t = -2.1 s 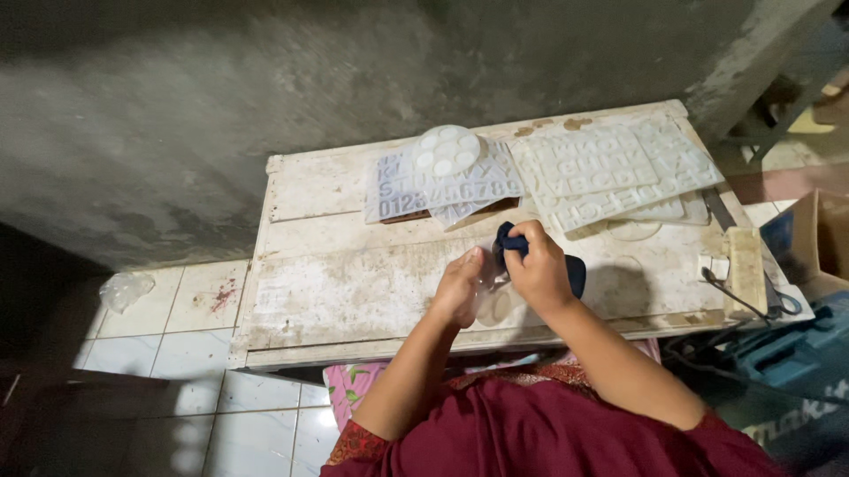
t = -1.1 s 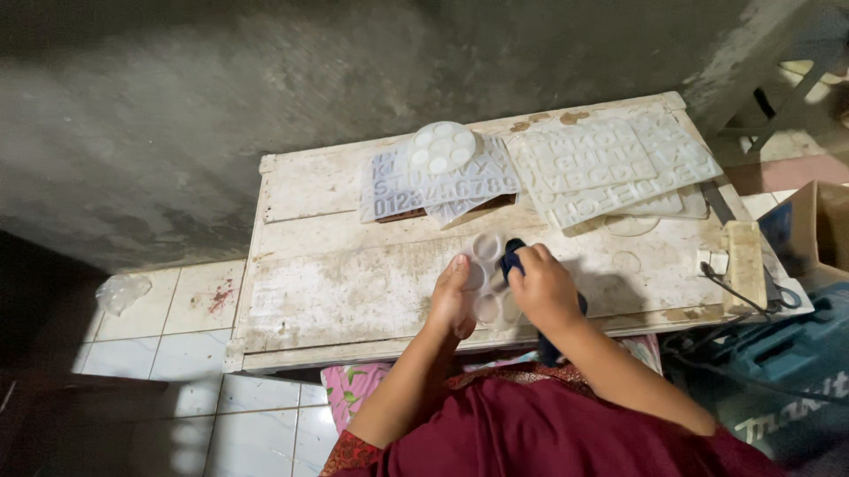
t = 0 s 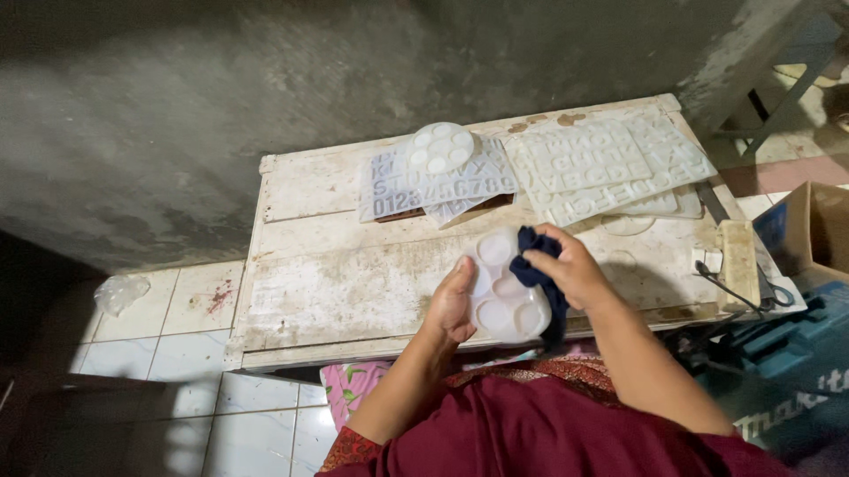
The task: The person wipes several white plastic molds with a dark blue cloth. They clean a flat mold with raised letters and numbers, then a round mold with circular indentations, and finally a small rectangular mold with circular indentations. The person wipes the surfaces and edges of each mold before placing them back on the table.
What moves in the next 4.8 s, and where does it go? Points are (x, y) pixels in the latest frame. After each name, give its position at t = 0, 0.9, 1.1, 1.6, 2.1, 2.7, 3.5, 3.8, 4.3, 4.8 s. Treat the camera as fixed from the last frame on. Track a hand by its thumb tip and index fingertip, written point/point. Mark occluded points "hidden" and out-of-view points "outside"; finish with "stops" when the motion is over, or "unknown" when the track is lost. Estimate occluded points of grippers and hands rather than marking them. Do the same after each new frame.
round translucent white mold with circular cavities: (508, 286) (503, 289) (504, 293) (501, 294) (501, 281) (491, 281) (498, 292) stops
dark blue cloth: (540, 272) (517, 254) (529, 264) (517, 270) (542, 282) (531, 281) (519, 280) (521, 283) (517, 277) (531, 282)
left hand: (473, 258)/(487, 251) (491, 265)/(496, 259) (490, 261)/(496, 251) (494, 259)/(499, 251) (469, 259)/(475, 248) (465, 258)/(475, 250) (468, 262)/(479, 256) (470, 262)/(482, 256) (472, 257)/(488, 252) (479, 259)/(492, 254)
right hand: (519, 261)/(522, 239) (523, 260)/(519, 257) (528, 280)/(519, 262) (514, 283)/(501, 258) (539, 258)/(534, 239) (529, 268)/(525, 251) (504, 274)/(510, 256) (499, 267)/(519, 256) (501, 269)/(520, 262) (508, 264)/(511, 249)

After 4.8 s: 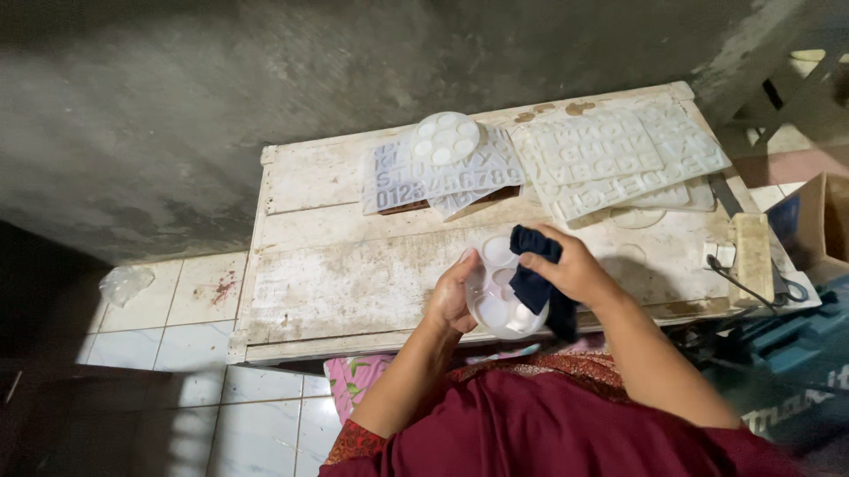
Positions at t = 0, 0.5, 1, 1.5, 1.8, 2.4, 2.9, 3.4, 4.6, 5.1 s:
round translucent white mold with circular cavities: (505, 284) (505, 281) (520, 252) (472, 244) (498, 267) (521, 289) (512, 288) (519, 289) (509, 267) (508, 272)
dark blue cloth: (537, 277) (538, 271) (540, 245) (518, 293) (560, 252) (553, 286) (518, 255) (536, 281) (560, 252) (581, 230)
left hand: (484, 254)/(497, 248) (475, 255)/(484, 243) (486, 253)/(463, 263) (455, 233)/(474, 233) (500, 256)/(501, 245) (511, 292)/(515, 281) (511, 291)/(520, 271) (517, 287)/(525, 270) (495, 281)/(505, 248) (491, 287)/(496, 258)
right hand: (513, 259)/(517, 243) (551, 223)/(559, 219) (537, 237)/(552, 231) (510, 289)/(505, 271) (579, 213)/(600, 198) (542, 215)/(546, 211) (517, 255)/(518, 234) (515, 261)/(541, 264) (573, 213)/(581, 216) (589, 208)/(618, 192)

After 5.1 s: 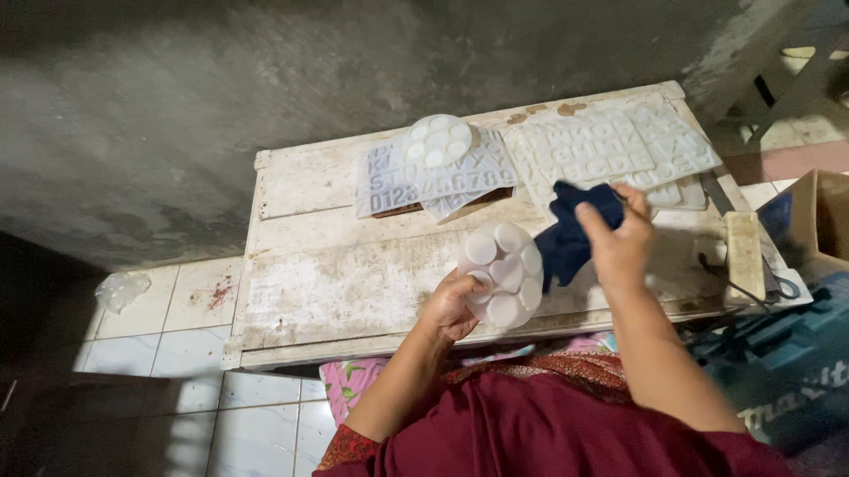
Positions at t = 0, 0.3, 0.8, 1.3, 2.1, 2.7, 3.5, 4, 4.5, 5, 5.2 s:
round translucent white mold with circular cavities: (501, 274) (494, 288) (507, 289) (511, 289) (493, 272) (505, 287) (514, 288) (509, 289) (504, 281) (512, 260) (507, 257)
dark blue cloth: (573, 232) (532, 250) (514, 263) (521, 267) (506, 261) (539, 256) (553, 240) (524, 267) (521, 274) (512, 271) (503, 273)
left hand: (485, 290)/(489, 261) (502, 296)/(503, 271) (497, 305)/(501, 279) (495, 299)/(502, 272) (495, 265)/(501, 257) (486, 266)/(497, 258) (506, 280)/(515, 261) (503, 282)/(506, 263) (510, 269)/(510, 245) (507, 291)/(505, 273) (504, 294)/(505, 264)
right hand: (580, 211)/(609, 194) (491, 272)/(493, 264) (510, 269)/(527, 292) (531, 249)/(536, 270) (500, 250)/(510, 251) (546, 234)/(542, 230) (561, 217)/(562, 222) (518, 253)/(539, 263) (514, 263)/(537, 274) (499, 286)/(507, 287) (504, 276)/(513, 281)

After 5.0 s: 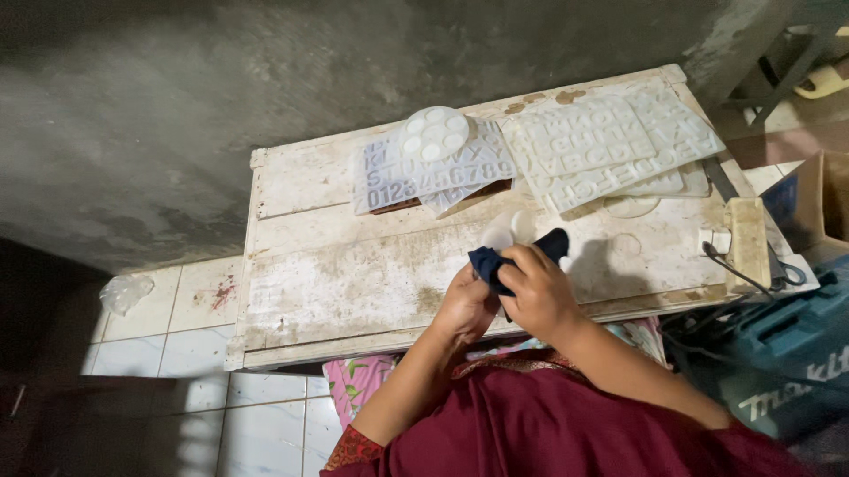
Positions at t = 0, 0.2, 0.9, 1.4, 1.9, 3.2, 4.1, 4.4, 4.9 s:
round translucent white mold with circular cavities: (511, 252) (506, 249) (509, 270) (511, 289) (512, 284) (495, 275) (493, 277) (501, 272) (498, 268)
dark blue cloth: (511, 262) (502, 265) (544, 241) (531, 250) (533, 238) (491, 258) (492, 253) (511, 232) (574, 202)
left hand: (506, 283)/(504, 265) (504, 286)/(504, 255) (492, 291)/(501, 253) (495, 298)/(506, 264) (485, 277)/(499, 251) (503, 294)/(470, 250) stops
right hand: (498, 278)/(506, 279) (502, 268)/(512, 273) (551, 220)/(554, 217) (520, 235)/(514, 223) (521, 227)/(530, 228) (499, 266)/(492, 262) (505, 265)/(497, 254) (526, 228)/(528, 210) (574, 170)/(586, 178)

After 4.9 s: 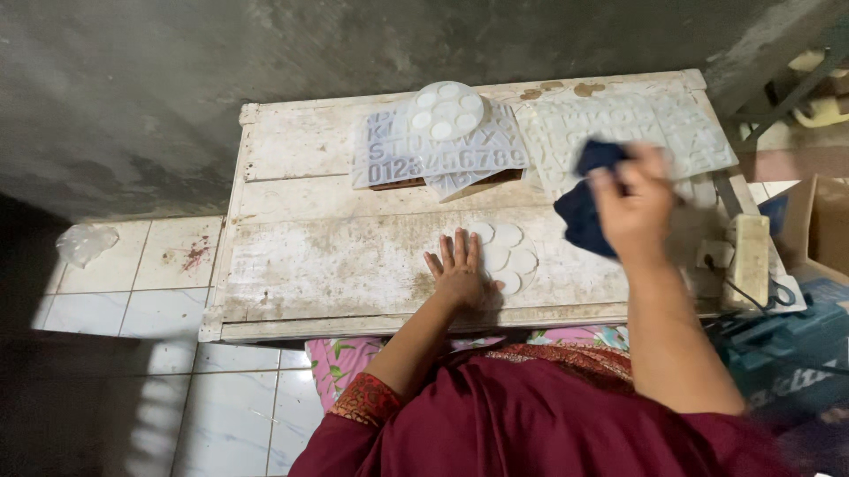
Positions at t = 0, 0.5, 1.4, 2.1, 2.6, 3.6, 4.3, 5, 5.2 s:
dark blue cloth: (593, 201) (551, 244) (557, 246) (564, 243) (566, 245) (580, 249) (576, 253) (573, 260) (573, 260)
left hand: (502, 284)/(474, 235) (503, 283)/(481, 236) (505, 283)/(475, 235) (500, 283)/(479, 233) (502, 284)/(490, 237) stops
right hand: (598, 168)/(609, 178) (499, 238)/(501, 236) (504, 244)/(500, 232) (494, 242)/(496, 227) (512, 235)/(506, 234) (528, 252)/(529, 244) (523, 267)/(521, 257) (515, 284)/(512, 272) (515, 286)/(516, 274)

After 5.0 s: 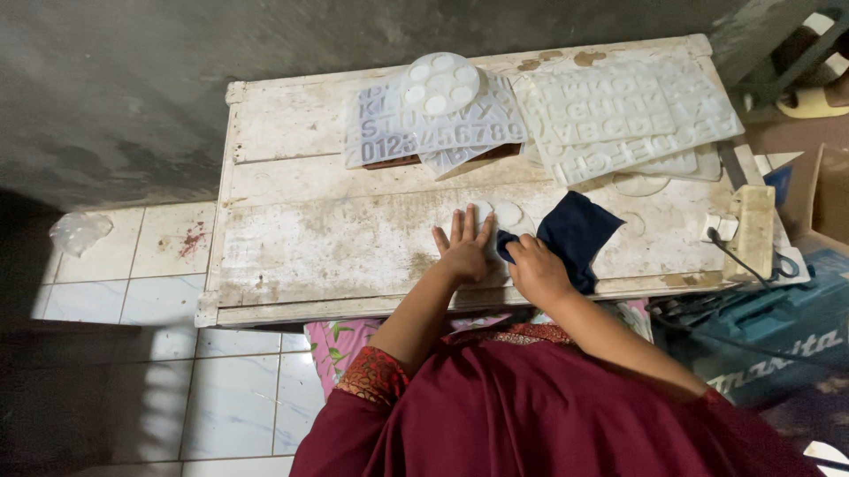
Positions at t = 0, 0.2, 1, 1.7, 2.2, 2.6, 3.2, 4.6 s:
round translucent white mold with circular cavities: (496, 241) (496, 240) (489, 239) (488, 237) (487, 239) (491, 238) (483, 243) (477, 234)
dark blue cloth: (573, 236) (573, 237) (567, 237) (563, 236) (566, 236) (573, 227) (550, 226) (545, 230)
left hand: (492, 267)/(488, 217) (493, 264)/(489, 216) (493, 273)/(458, 213) stops
right hand: (514, 262)/(511, 249) (514, 264)/(515, 252) (494, 270)/(487, 240) (501, 261)/(492, 250) (503, 261)/(506, 258) (516, 230)/(516, 227) (475, 236)/(471, 226) (488, 258)/(487, 254)

